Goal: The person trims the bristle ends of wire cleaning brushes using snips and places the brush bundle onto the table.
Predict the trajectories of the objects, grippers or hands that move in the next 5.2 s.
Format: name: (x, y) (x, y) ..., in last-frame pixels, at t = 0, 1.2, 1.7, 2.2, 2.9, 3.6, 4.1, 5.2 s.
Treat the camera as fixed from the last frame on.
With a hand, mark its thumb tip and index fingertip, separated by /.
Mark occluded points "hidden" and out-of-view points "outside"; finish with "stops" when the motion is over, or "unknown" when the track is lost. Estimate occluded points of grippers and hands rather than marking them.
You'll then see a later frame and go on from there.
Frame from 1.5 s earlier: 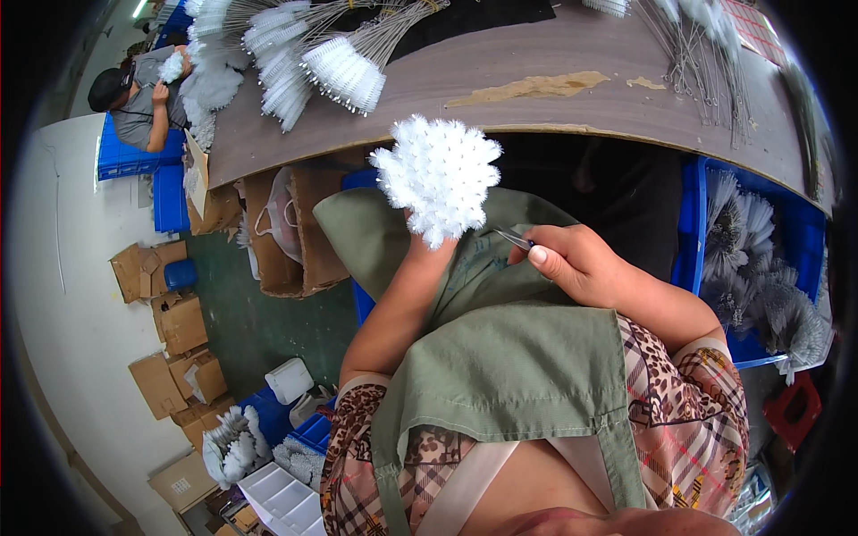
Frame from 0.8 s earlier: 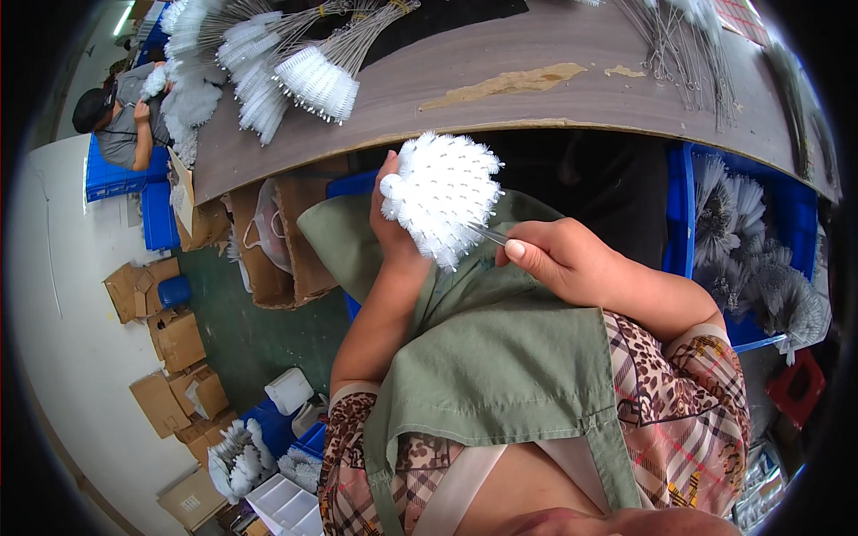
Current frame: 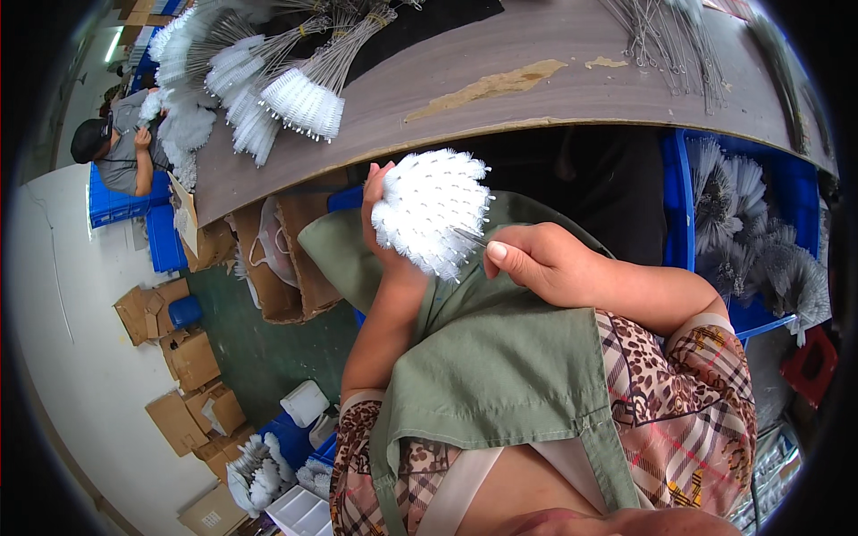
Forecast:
bundle of white-bristled wire brushes: (430, 210) (439, 211) (438, 214) (438, 209) (444, 198) (440, 192) hidden (443, 203)
blue-handled snips: (481, 241) (492, 230) (500, 230) (494, 227) (486, 198) (556, 107) (487, 173) (493, 187)
left hand: (375, 193)/(413, 162) (431, 199)/(406, 178) (423, 193)/(402, 177) (422, 198)/(402, 180) (416, 220)/(404, 184) (398, 217)/(392, 186) unknown
right hand: (489, 250)/(496, 275) (498, 237)/(514, 262) (508, 243)/(534, 239) (503, 243)/(519, 237) (481, 215)/(488, 198) (536, 128)/(538, 115) (484, 196)/(483, 186) (498, 206)/(499, 192)

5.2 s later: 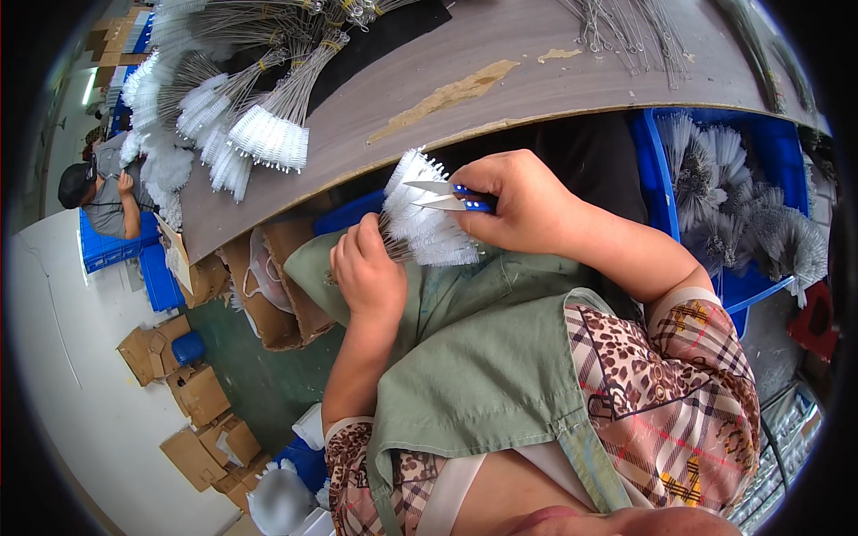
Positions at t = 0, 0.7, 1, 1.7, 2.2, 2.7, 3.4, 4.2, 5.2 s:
bundle of white-bristled wire brushes: (417, 217) (417, 216) (418, 218) (438, 236) (430, 238) (432, 241) (447, 262) (439, 257) (443, 252)
blue-handled snips: (457, 197) (461, 188) (498, 141) (460, 158) (497, 121) (486, 137) (458, 168) (474, 126) (450, 153)
left hand: (379, 251)/(368, 214) (376, 252)/(367, 215) (373, 250)/(364, 216) (387, 252)/(415, 218) (386, 255)/(403, 224) (386, 258)/(405, 227) (413, 280)/(416, 232) (428, 290)/(416, 239) (433, 283)/(423, 238)
right hand: (464, 214)/(464, 201) (461, 209)/(470, 197) (468, 163)/(474, 163) (452, 179)/(466, 173) (467, 147)/(465, 141) (471, 160)/(479, 148) (470, 183)/(456, 158) (449, 161)/(454, 152) (453, 185)/(452, 174)

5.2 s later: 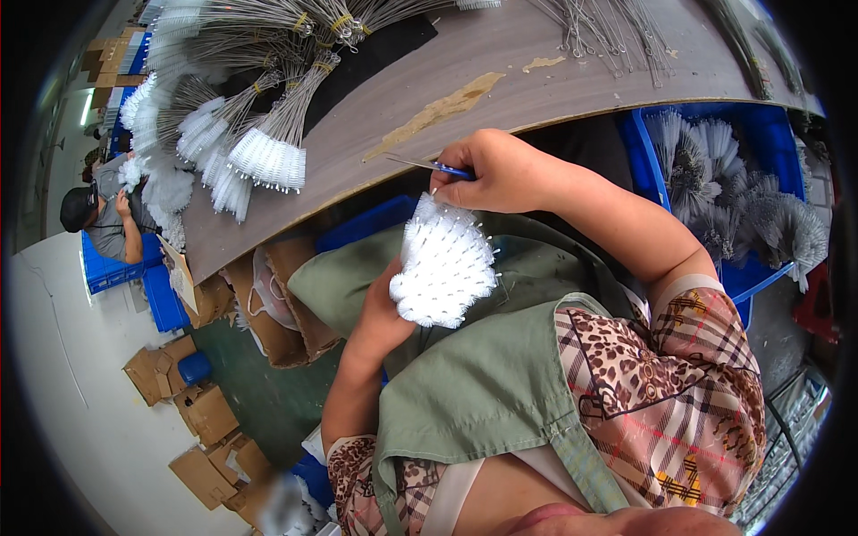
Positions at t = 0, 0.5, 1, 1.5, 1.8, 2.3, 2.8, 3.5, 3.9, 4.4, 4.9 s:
bundle of white-bristled wire brushes: (441, 264) (429, 262) (424, 259) (431, 267) (439, 276) (429, 269) (422, 266) (418, 262) (402, 249) (394, 242) (379, 243)
blue-handled snips: (441, 167) (444, 166) (449, 192) (441, 199) (439, 194) (468, 138) (465, 201) (466, 179) (457, 137) (434, 177) (481, 231)
left hand: (433, 294)/(421, 251) (427, 302)/(422, 270) (384, 277)/(386, 242) (388, 282)/(394, 252) (399, 292)/(405, 258) (420, 290)/(397, 252) (392, 274)/(386, 252) (384, 274)/(380, 254) (415, 271)/(401, 232) (433, 225)/(425, 193) (404, 227)/(410, 208)
right hand: (446, 198)/(445, 188) (447, 203)/(445, 198) (454, 230)/(450, 217) (439, 227)/(442, 208) (448, 220)/(446, 201) (452, 167)/(464, 167) (467, 239)/(457, 232) (465, 186)/(468, 171) (445, 163)/(435, 178) (425, 205)/(413, 196) (488, 221)/(477, 258)

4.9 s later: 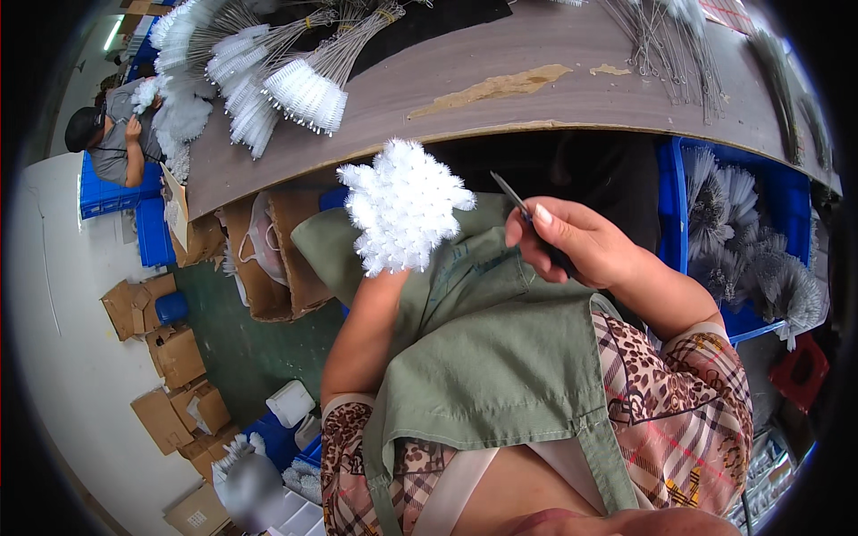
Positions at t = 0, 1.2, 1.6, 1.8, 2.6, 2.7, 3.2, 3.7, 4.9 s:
bundle of white-bristled wire brushes: (404, 206) (400, 210) (409, 205) (418, 214) (410, 240) (413, 244) (391, 215) (383, 213) (428, 238)
blue-handled snips: (527, 214) (582, 134) (526, 184) (513, 191) (552, 153) (545, 159) (521, 167) (558, 132) (526, 186)
left hand: (434, 195)/(442, 178) (414, 192)/(414, 158) (377, 207)/(407, 165) (361, 205)/(396, 162) (350, 222)/(404, 184) (350, 223)/(406, 186) (366, 199)/(381, 157) (432, 217)/(412, 182) (448, 231)/(445, 200)
right hand: (539, 205)/(514, 241) (547, 146)/(549, 145) (503, 210)/(506, 204) (501, 207)/(509, 197) (524, 179)/(524, 178) (518, 189)/(512, 182) (505, 199)/(510, 191) (535, 153)/(537, 174) (496, 215)/(501, 213)

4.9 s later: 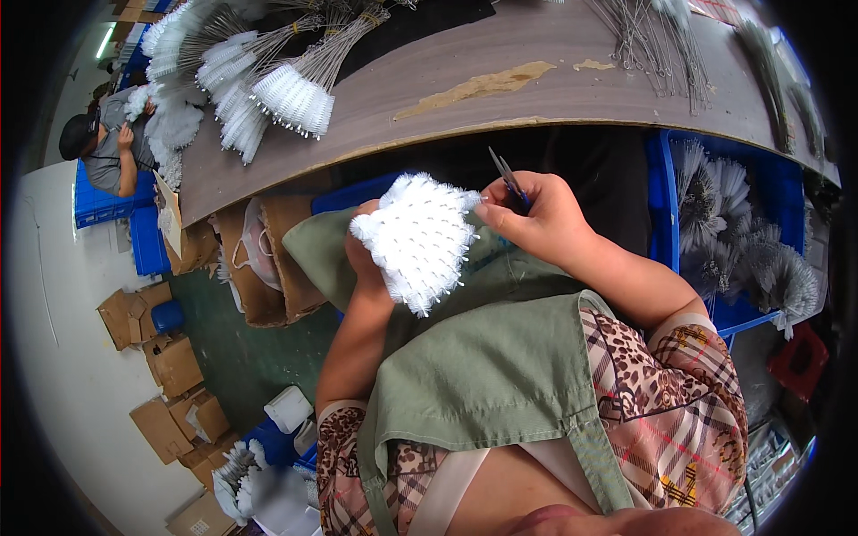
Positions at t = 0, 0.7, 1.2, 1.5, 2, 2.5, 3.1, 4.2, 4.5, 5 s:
bundle of white-bristled wire brushes: (417, 239) (392, 219) (399, 224) (397, 226) (392, 222) (394, 222) (395, 222) (416, 226) stops
blue-handled snips: (511, 184) (493, 237) (470, 245) (465, 247) (469, 250) (465, 246) (467, 245) (482, 241) stops
left hand: (436, 231)/(433, 200) (404, 208)/(426, 179) (370, 194)/(402, 184) (382, 198)/(410, 187) (344, 199)/(370, 186) (360, 189)/(374, 187) (349, 194)/(386, 178) (390, 210)/(377, 201) (395, 212)/(381, 198) (396, 214)/(378, 199)
right hand: (482, 213)/(487, 211) (499, 231)/(482, 276) (480, 244)/(489, 295) (479, 245)/(487, 294) (481, 247)/(493, 293) (476, 247)/(488, 292) (478, 241)/(493, 290) (497, 256)/(512, 246) (500, 257)/(518, 247) (491, 259)/(517, 252)

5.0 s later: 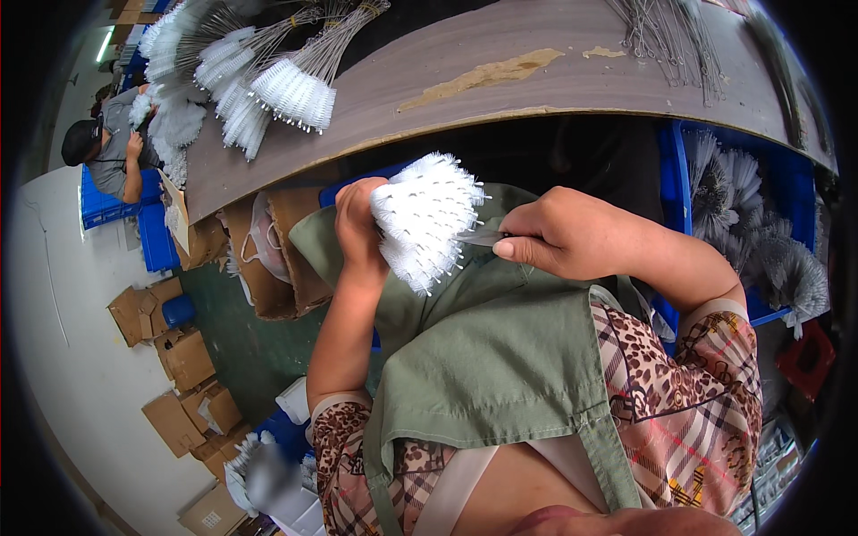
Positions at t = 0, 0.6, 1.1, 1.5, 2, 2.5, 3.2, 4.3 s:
bundle of white-bristled wire brushes: (424, 220) (421, 218) (420, 218) (412, 213) (402, 203) (400, 206) (410, 208) (416, 199)
blue-handled snips: (488, 239) (490, 241) (484, 235) (473, 230) (472, 228) (455, 245) (459, 243) (465, 230)
left hand: (403, 208)/(384, 193) (399, 208)/(388, 187) (361, 189)/(400, 169) (365, 180)/(405, 168) (353, 178)/(402, 153) (394, 193)/(427, 168) (372, 189)/(417, 165) (391, 171)/(419, 148)
right hand: (500, 255)/(527, 246) (498, 250)/(515, 274) (493, 232)/(505, 278) (489, 228)/(499, 280) (487, 228)/(500, 279) (466, 263)/(485, 269) (470, 261)/(495, 259) (477, 243)/(489, 267)

